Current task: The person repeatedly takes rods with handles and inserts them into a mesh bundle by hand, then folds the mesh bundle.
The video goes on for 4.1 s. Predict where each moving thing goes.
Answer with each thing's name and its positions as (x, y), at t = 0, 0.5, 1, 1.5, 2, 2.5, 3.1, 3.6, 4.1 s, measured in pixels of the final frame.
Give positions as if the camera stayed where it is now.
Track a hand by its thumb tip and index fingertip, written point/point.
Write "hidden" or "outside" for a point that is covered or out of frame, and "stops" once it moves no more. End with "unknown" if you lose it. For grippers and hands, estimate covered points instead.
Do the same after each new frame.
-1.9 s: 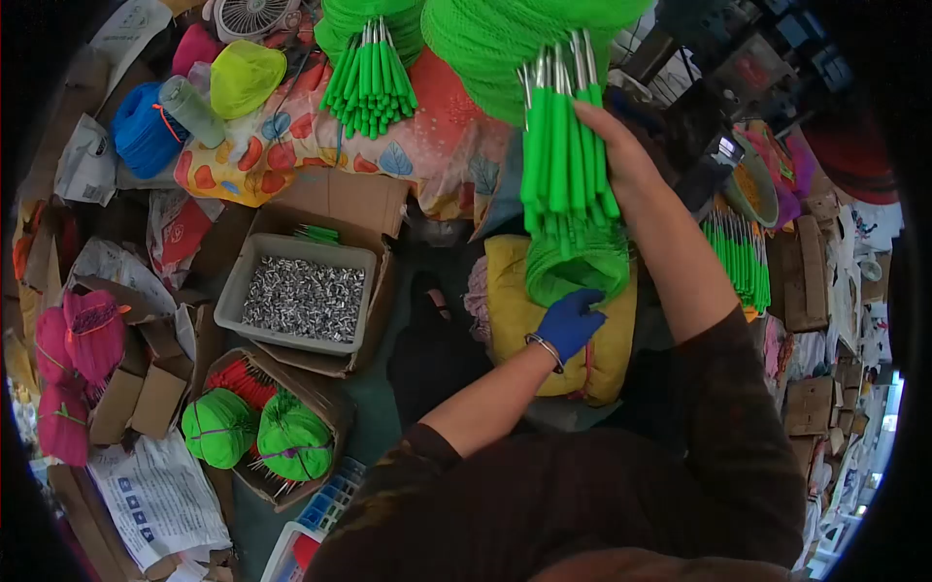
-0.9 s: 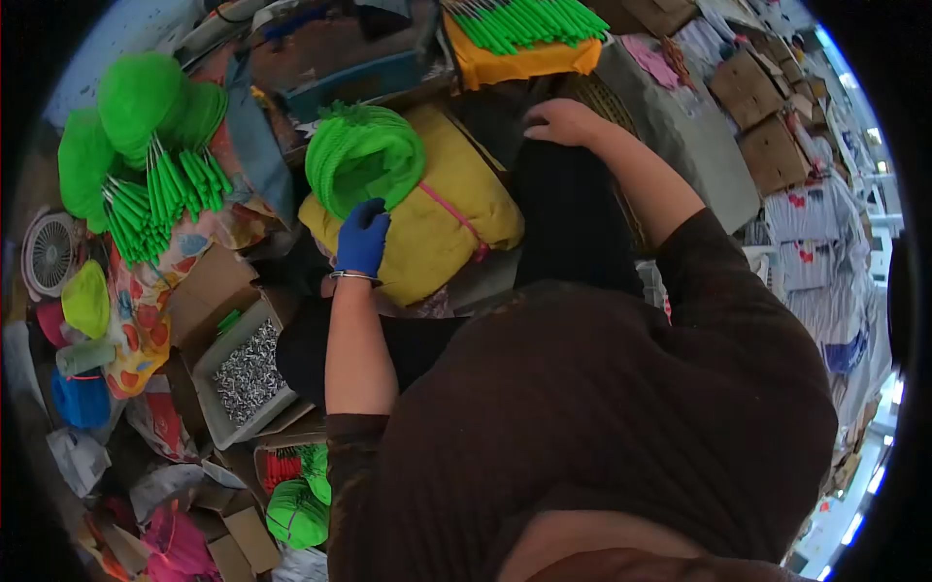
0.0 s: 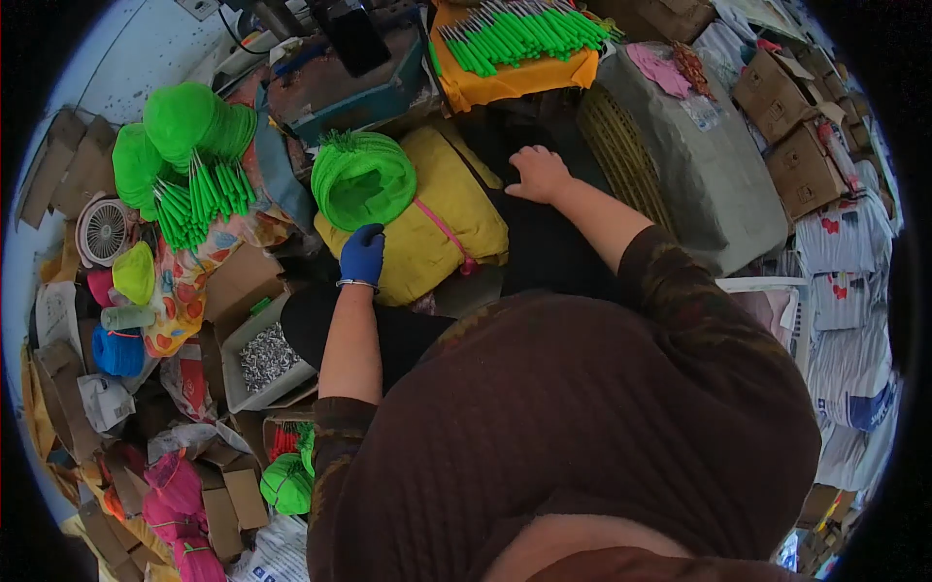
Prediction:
stack of green mesh net heads: (363, 179) (369, 179) (381, 175) (387, 171) (371, 179) (387, 173) (374, 175) stops
metal rod with green handle: hidden hidden hidden hidden hidden hidden (460, 64) (478, 121) (474, 165)
left hand: (380, 237)/(380, 229) (335, 176)/(309, 161) (349, 175)/(332, 151) (346, 177)/(325, 147) (348, 175)/(327, 146) (357, 169)/(337, 139) (362, 178)/(360, 160) (366, 178)/(352, 153) (378, 182)/(372, 177)
right hand: (513, 190)/(516, 162) (502, 158)/(507, 147) (365, 199)/(360, 184) (367, 203)/(361, 192) (365, 157)/(353, 137) (407, 119)/(401, 95) (472, 64)/(467, 50) (477, 147)/(476, 129) (472, 193)/(467, 187)

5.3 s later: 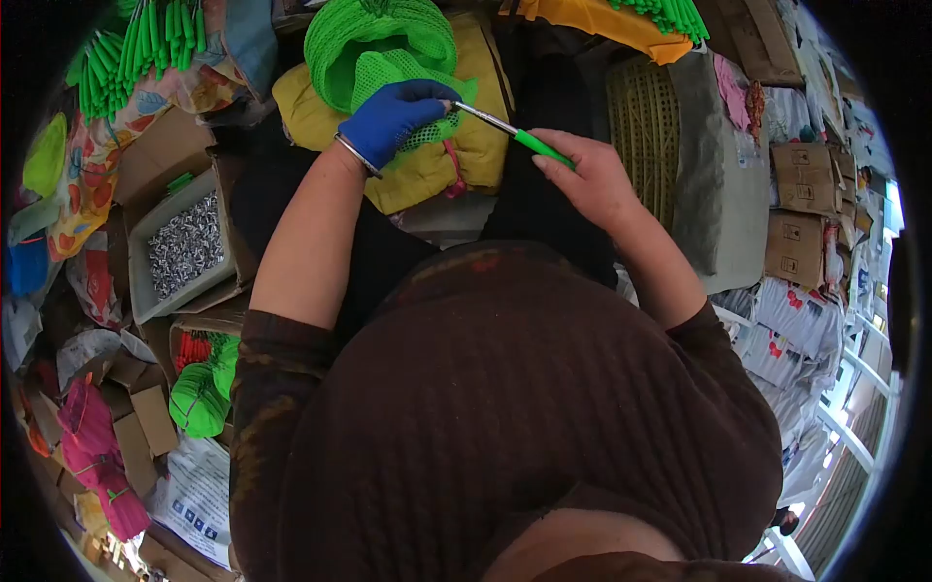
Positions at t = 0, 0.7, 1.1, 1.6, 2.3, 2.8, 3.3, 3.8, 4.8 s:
metal rod with green handle: (521, 137) (522, 219) stops
green mesh net head: (408, 99) (432, 151) (435, 163) stops
metal rod with green handle: hidden hidden hidden (549, 39) (508, 138) (504, 148) (535, 208) stops
green mesh net head: hidden hidden hidden (391, 81) (402, 95) (417, 117) (438, 149) stops
metal rod with green handle: hidden hidden hidden hidden hidden hidden hidden outside (510, 140)
green mesh net head: hidden hidden hidden hidden hidden hidden hidden (382, 45) (401, 90)
left hand: (448, 105)/(456, 100) (404, 73)/(395, 31) (381, 50)/(374, 26) (432, 91)/(444, 84) (441, 105)/(453, 100) (478, 158)/(482, 121) (385, 58)/(371, 18) (419, 63)/(421, 47) (439, 112)/(450, 105)
right hand: (538, 158)/(531, 132) (540, 224)/(515, 185) outside (542, 56)/(531, 52) (527, 167)/(517, 154) (514, 167)/(508, 157) (548, 0)/outside outside (533, 169)/(526, 159)

